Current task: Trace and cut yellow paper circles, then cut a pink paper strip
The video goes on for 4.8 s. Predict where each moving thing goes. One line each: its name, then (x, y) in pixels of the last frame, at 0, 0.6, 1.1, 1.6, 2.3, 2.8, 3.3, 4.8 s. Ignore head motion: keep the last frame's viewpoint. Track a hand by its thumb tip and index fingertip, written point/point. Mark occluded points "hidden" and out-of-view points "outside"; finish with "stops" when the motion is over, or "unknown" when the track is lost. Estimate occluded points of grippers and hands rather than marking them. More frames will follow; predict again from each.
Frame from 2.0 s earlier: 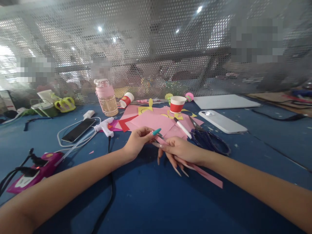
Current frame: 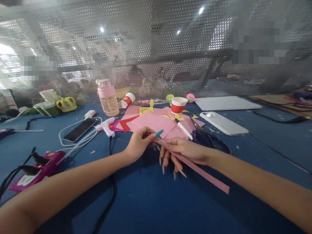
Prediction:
left hand: (163, 135)/(157, 136) (165, 138)/(159, 135) (162, 135)/(157, 135) (159, 131)/(154, 135) (161, 137)/(158, 127) (159, 134)/(157, 131) (158, 131)/(155, 131) (162, 136)/(155, 137)
right hand: (157, 143)/(162, 158) (158, 143)/(162, 156) (155, 144)/(160, 157) (157, 146)/(163, 161) (157, 143)/(162, 157) (158, 144)/(162, 158) (160, 146)/(165, 161) (164, 146)/(172, 161)

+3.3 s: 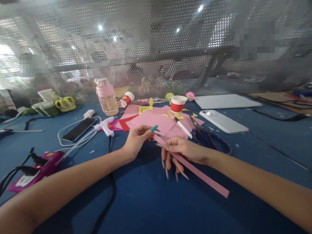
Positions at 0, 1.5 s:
pink paper strip: (190, 166) (193, 159)
left hand: (157, 130)/(154, 130) (161, 135)/(154, 137)
right hand: (159, 145)/(164, 161) (163, 145)/(172, 160)

